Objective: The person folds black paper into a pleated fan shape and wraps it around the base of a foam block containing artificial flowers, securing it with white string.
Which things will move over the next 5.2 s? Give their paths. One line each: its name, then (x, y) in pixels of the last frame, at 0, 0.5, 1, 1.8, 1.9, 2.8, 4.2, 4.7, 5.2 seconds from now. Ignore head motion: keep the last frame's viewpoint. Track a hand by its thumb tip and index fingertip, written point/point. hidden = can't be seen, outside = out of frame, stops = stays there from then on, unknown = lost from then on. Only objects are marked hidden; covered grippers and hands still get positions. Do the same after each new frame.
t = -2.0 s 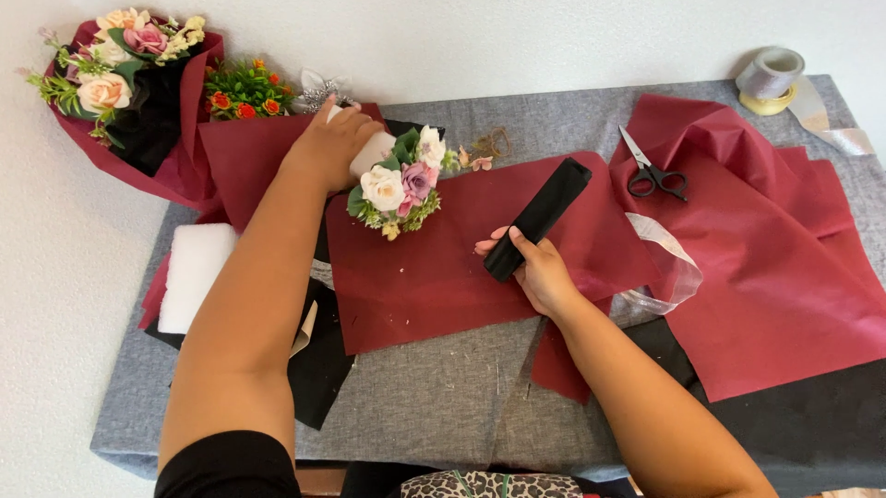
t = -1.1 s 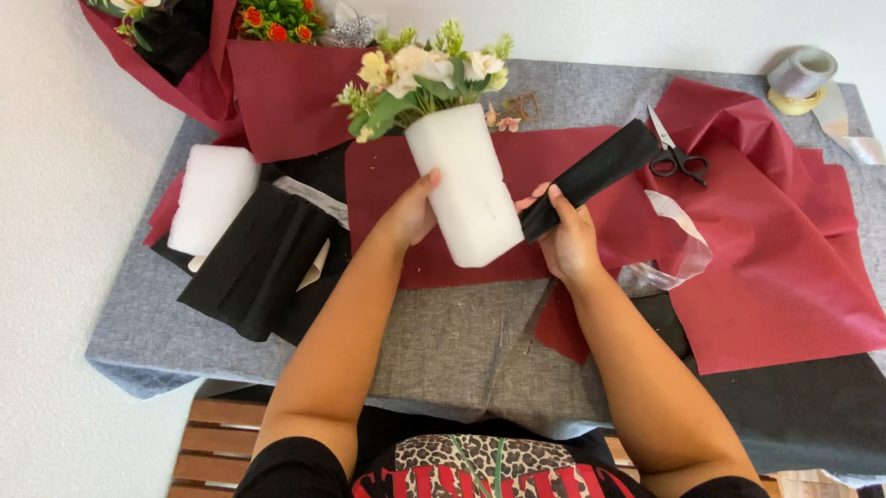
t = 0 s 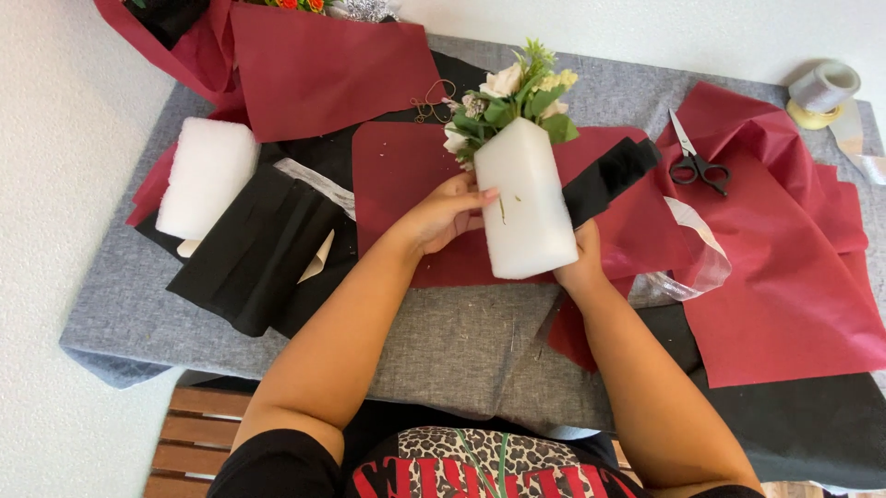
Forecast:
white foam block with artificial flowers: (521, 163) (507, 173) (516, 167) (516, 167) (516, 167) (536, 154) (501, 112) (496, 114) (492, 111)
pleated black paper fan: (602, 184) (647, 182) (529, 274) (468, 159) (472, 160) (621, 127) (530, 140) (522, 136) (504, 140)
left hand: (500, 192)/(498, 170) (505, 192)/(469, 165) (553, 273)/(575, 243) (498, 182)/(500, 171) (495, 183)/(498, 171) (520, 234)/(497, 195) (535, 244)/(495, 162) (527, 220)/(491, 167) (535, 224)/(486, 162)
right hand: (567, 204)/(552, 208) (602, 187)/(575, 198) (523, 257)/(531, 254) (522, 230)/(531, 226) (529, 223)/(534, 224) (586, 202)/(580, 202) (542, 229)/(546, 224) (533, 230)/(536, 222) (533, 229)/(532, 226)

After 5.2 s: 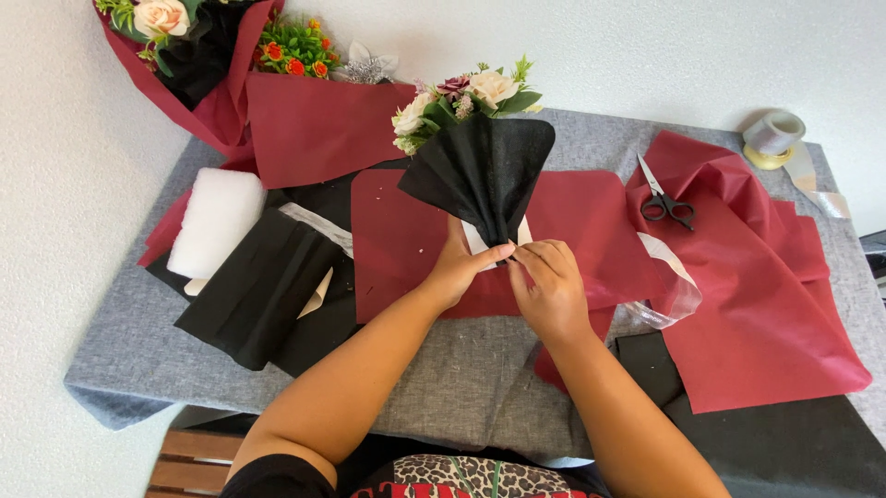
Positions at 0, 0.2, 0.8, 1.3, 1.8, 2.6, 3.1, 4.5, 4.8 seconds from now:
white foam block with artificial flowers: (473, 152) (477, 148) (510, 153) (537, 158) (550, 173) (533, 173) (448, 116) (464, 128) (469, 128)
pleated black paper fan: (485, 177) (487, 176) (516, 204) (534, 219) (543, 225) (527, 216) (457, 147) (463, 151) (468, 155)
thin tan rubber band: hidden hidden hidden hidden hidden hidden hidden (542, 206) (564, 191)
left hand: (516, 253)/(471, 197) (514, 246)/(468, 194) (523, 266)/(490, 204) (524, 282)/(505, 210) (527, 285)/(517, 220) (513, 279)/(499, 207) (469, 212)/(437, 173) (470, 215)/(442, 172) (476, 219)/(446, 173)
right hand: (514, 256)/(513, 253) (508, 255)/(512, 247) (543, 247)/(559, 229) (540, 256)/(591, 213) (563, 240)/(591, 224) (524, 258)/(522, 236) (547, 234)/(558, 210) (576, 184)/(573, 190) (581, 196)/(566, 183)

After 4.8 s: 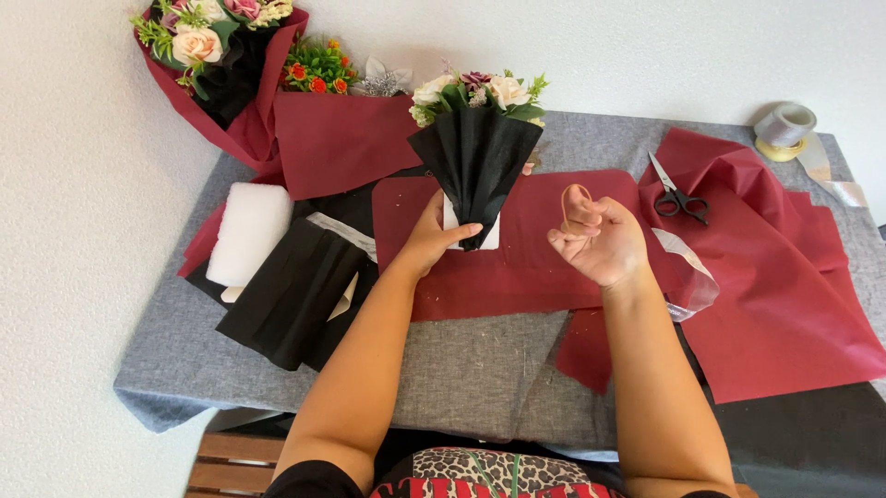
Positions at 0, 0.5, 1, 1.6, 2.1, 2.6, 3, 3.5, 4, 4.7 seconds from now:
white foam block with artificial flowers: (475, 138) (493, 149) (508, 155) (512, 157) (514, 159) (520, 159) (550, 156) (567, 157) (580, 157) (559, 163)
pleated black paper fan: (475, 166) (492, 175) (507, 185) (509, 187) (512, 192) (515, 190) (538, 182) (543, 182) (561, 170) (561, 171)
thin tan rubber band: (573, 199) (530, 219) (523, 226) (524, 231) (525, 234) (531, 232) (535, 233) (533, 231) (529, 248) (512, 232)
left hand: (484, 229)/(453, 184) (498, 244)/(470, 193) (502, 255)/(484, 196) (510, 254)/(485, 195) (512, 258)/(485, 195) (497, 232)/(484, 192) (521, 251)/(513, 248) (520, 248)/(516, 245) (535, 289)/(514, 272) (510, 261)/(484, 259)
right hand: (590, 204)/(575, 191) (503, 234)/(514, 193) (494, 235)/(514, 208) (495, 237)/(510, 217) (494, 245)/(506, 225) (494, 236)/(504, 221) (513, 232)/(521, 224) (513, 233)/(524, 225) (526, 215)/(535, 210) (520, 207)/(524, 213)

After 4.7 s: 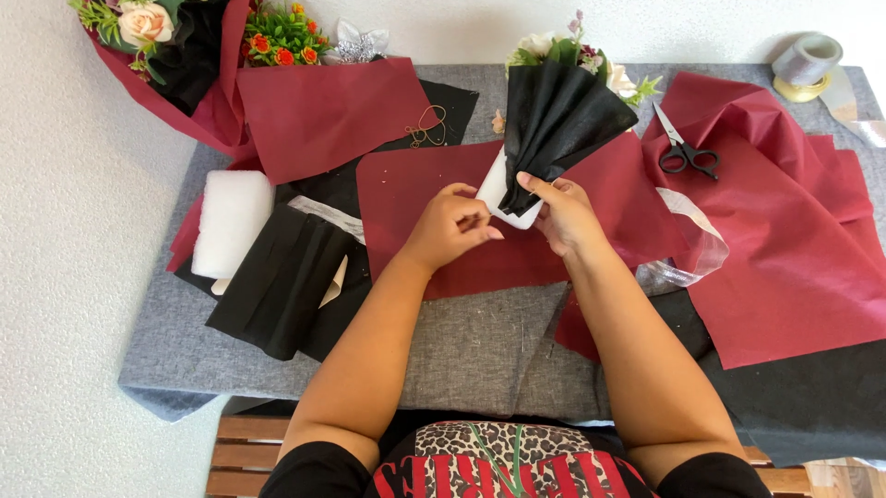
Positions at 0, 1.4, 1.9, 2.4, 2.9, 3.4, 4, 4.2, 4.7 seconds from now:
white foam block with artificial flowers: (554, 122) (498, 131) (483, 127) (482, 138) (480, 137) (458, 128) (466, 133) (478, 134) (475, 130)
pleated black paper fan: (556, 130) (501, 152) (478, 167) (448, 167) (446, 166) (438, 161) (476, 171) (489, 177) (490, 173)
thin tan rubber band: (507, 202) (479, 202) (495, 211) (474, 206) (479, 205) (476, 206) (484, 212) (495, 220) (484, 218)
left hand: (504, 234)/(477, 232) (454, 195)/(455, 214) (488, 196)/(466, 165) (458, 182)/(460, 165) (457, 185)/(457, 167) (459, 178)/(450, 154) (485, 196)/(463, 168) (491, 216)/(472, 174) (476, 201)/(463, 165)
right hand: (513, 174)/(519, 180) (486, 204)/(492, 191) (475, 223)/(492, 183) (498, 198)/(501, 188) (510, 193)/(511, 194) (516, 207)/(516, 212) (501, 206)/(511, 185) (499, 201)/(512, 183) (494, 220)/(514, 169)

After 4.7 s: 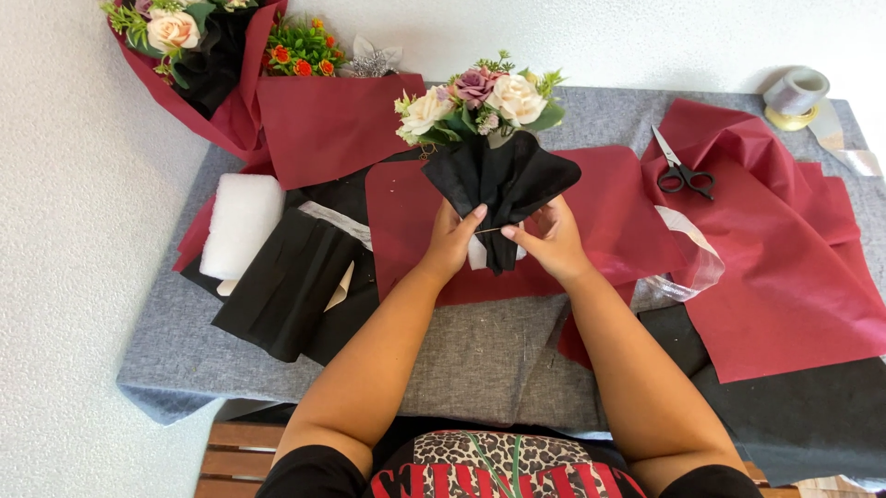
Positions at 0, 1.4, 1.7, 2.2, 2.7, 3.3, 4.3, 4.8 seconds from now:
white foam block with artificial flowers: (486, 145) (466, 152) (461, 151) (509, 130) (438, 139) (428, 163) (429, 191) (471, 159)
pleated black paper fan: (498, 187) (468, 195) (464, 186) (464, 160) (468, 121) (428, 119) (411, 152) (499, 137)
thin tan rubber band: (491, 230) (483, 233) (483, 226) (528, 196) (493, 188) (486, 182) (478, 175) (514, 209)
left hand: (484, 214)/(472, 178) (491, 212)/(453, 177) (487, 204)/(458, 181) (460, 189)/(475, 182) (476, 196)/(465, 173) (478, 188)/(463, 170) (483, 190)/(462, 176) (507, 224)/(477, 187)
right hand: (501, 232)/(522, 184) (496, 245)/(513, 187) (475, 251)/(501, 189) (511, 212)/(546, 180) (465, 252)/(479, 209) (491, 222)/(500, 223) (489, 227)/(490, 228) (515, 206)/(524, 181)

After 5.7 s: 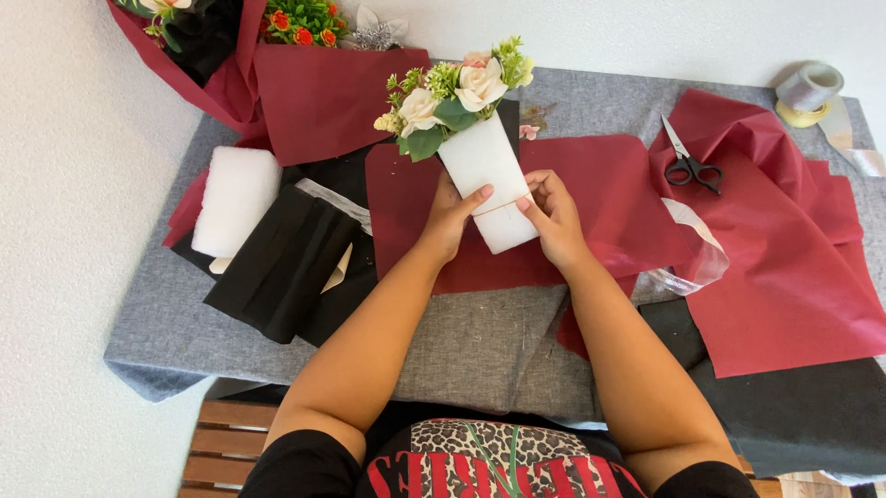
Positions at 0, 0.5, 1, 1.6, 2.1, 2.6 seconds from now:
white foam block with artificial flowers: (473, 149) (492, 155) (546, 148) (531, 149) (524, 154) (524, 154)
pleated black paper fan: (509, 127) (542, 148) (577, 192) (526, 195) stops
thin tan rubber band: (500, 206) (489, 218) hidden hidden (476, 148) (476, 148)
creased black paper sheet: (280, 263) (280, 263) (280, 263) (280, 263) (280, 263) (303, 229)
left hand: (492, 187)/(466, 161) (486, 188)/(473, 159) (536, 216)/(481, 138) (497, 184)/(515, 116) (448, 209)/(446, 161) (313, 225)/(301, 222)
right hand: (520, 199)/(522, 184) (523, 207)/(520, 158) (507, 219)/(527, 172) (481, 248)/(478, 250) (485, 242)/(482, 240) (493, 228)/(486, 203)

